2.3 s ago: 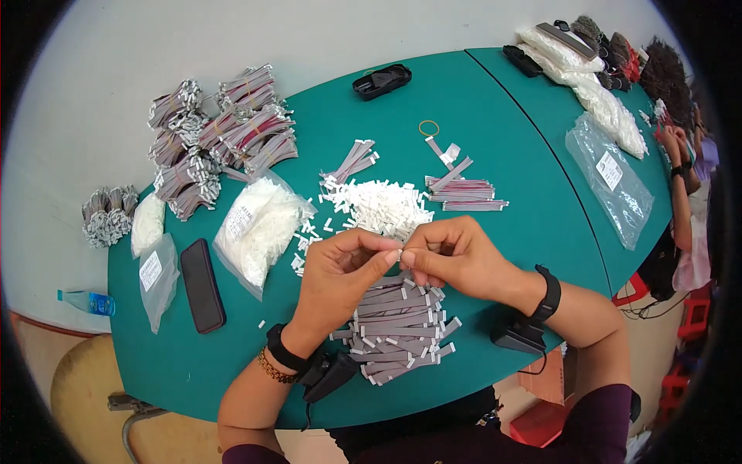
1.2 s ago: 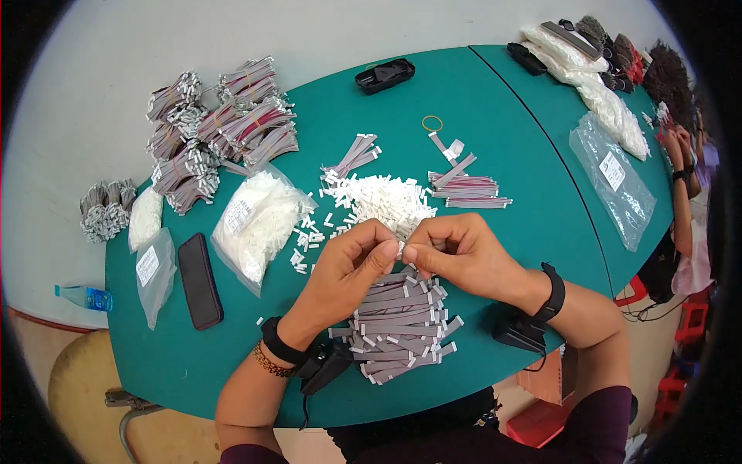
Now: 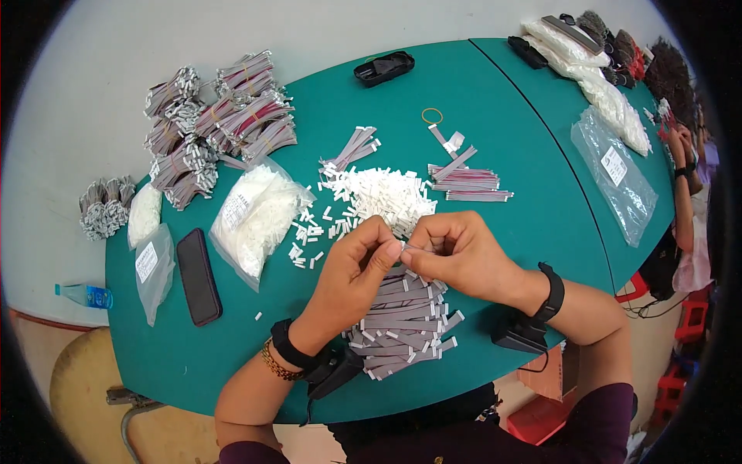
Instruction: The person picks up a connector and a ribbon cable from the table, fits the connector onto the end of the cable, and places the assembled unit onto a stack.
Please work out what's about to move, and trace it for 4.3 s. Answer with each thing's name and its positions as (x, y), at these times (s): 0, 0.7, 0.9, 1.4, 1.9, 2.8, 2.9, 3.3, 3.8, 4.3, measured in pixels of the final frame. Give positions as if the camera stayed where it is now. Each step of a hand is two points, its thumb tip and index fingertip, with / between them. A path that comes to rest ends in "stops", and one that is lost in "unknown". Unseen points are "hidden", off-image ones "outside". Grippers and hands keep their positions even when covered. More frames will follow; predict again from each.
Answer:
left hand: (401, 248)/(390, 260) (398, 246)/(389, 260) (397, 247)/(387, 258) (396, 243)/(387, 260) (401, 244)/(391, 267) (397, 237)/(391, 265) (400, 239)/(393, 266) (399, 240)/(389, 266) (393, 235)/(384, 264) (389, 231)/(384, 259)
right hand: (405, 263)/(419, 270) (405, 260)/(416, 270) (404, 261)/(415, 276) (404, 257)/(406, 275) (406, 257)/(409, 276) (403, 255)/(408, 274) (401, 256)/(406, 275) (399, 254)/(405, 273) (404, 255)/(408, 273) (404, 264)/(407, 257)

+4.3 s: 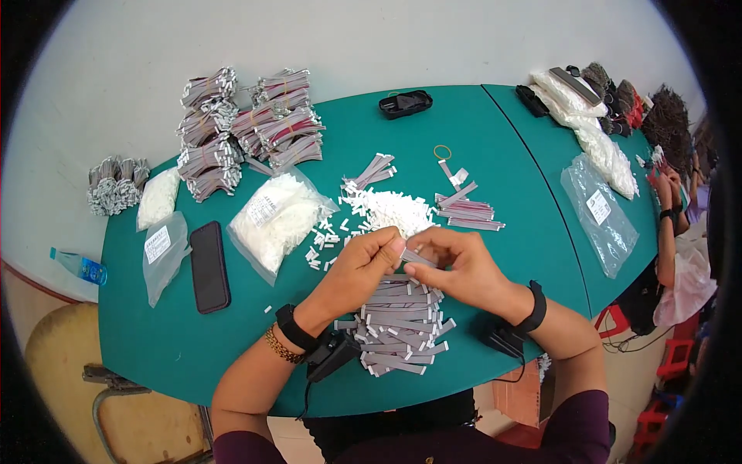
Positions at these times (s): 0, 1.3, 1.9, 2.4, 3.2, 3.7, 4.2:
grey ribbon cable: (420, 259) (424, 267) (427, 266) (411, 253) (414, 257) (400, 256) (414, 232)
left hand: (403, 242)/(394, 266) (403, 241)/(397, 268) (407, 245)/(398, 271) (400, 238)/(390, 264) (407, 253)/(395, 267) (402, 251)/(386, 255) (396, 233)/(384, 238)
right hand: (412, 271)/(415, 267) (419, 265)/(422, 258) (420, 264)/(423, 257) (416, 257)/(418, 253) (407, 269)/(419, 280) (403, 262)/(411, 273) (433, 239)/(440, 251)

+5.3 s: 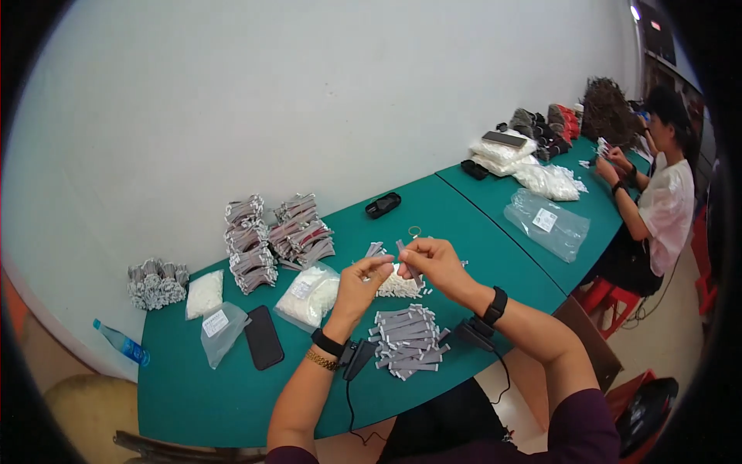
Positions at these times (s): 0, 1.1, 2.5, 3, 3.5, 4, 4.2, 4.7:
grey ribbon cable: (409, 264) (411, 287) (417, 295) stops
small white connector: (421, 287) (422, 300) (428, 307) stops
left hand: (395, 269)/(396, 266) (395, 277)/(397, 277) (398, 284)/(399, 282) stops
right hand: (405, 252)/(401, 259) (405, 276)/(402, 285) (407, 284)/(406, 293) stops

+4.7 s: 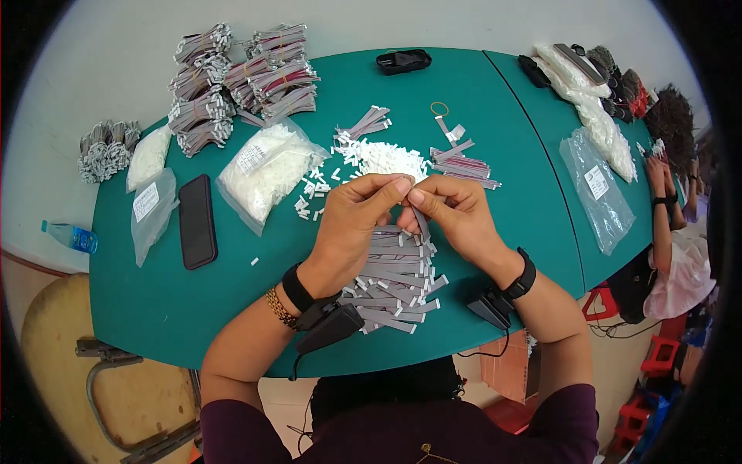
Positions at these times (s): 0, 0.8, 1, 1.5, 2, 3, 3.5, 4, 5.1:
grey ribbon cable: (421, 222) (419, 221) (418, 221) (420, 222) (424, 220) (423, 220) (409, 190) (414, 208) (410, 189)
left hand: (402, 186)/(410, 186) (406, 187)/(411, 187) (403, 185)/(409, 187) (399, 186)/(408, 189) (404, 187)/(406, 182) (403, 187)/(408, 187) (394, 179)/(407, 183) (404, 189)/(407, 188) (388, 178)/(390, 181)

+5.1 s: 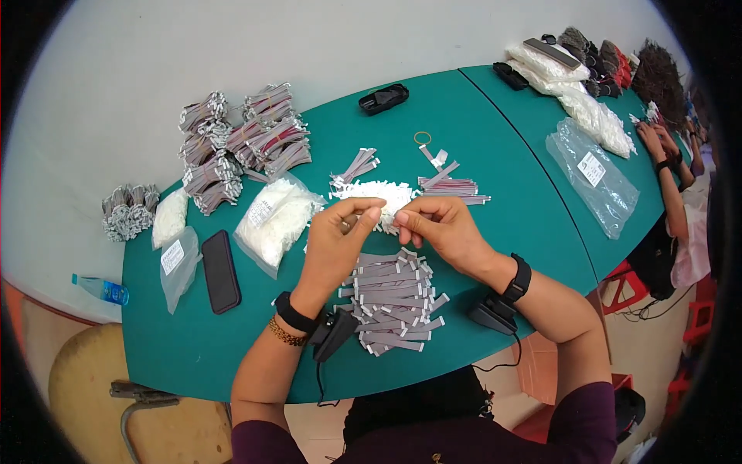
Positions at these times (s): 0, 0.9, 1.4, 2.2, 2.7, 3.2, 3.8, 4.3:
left hand: (376, 214)/(381, 216) (346, 237)/(341, 236) (376, 228)/(379, 220) (374, 222)/(384, 216) (375, 223)/(388, 217) (377, 226)/(391, 219) stops
right hand: (402, 216)/(396, 227) (397, 221)/(394, 231) (400, 221)/(395, 233) (398, 233)/(393, 242) stops

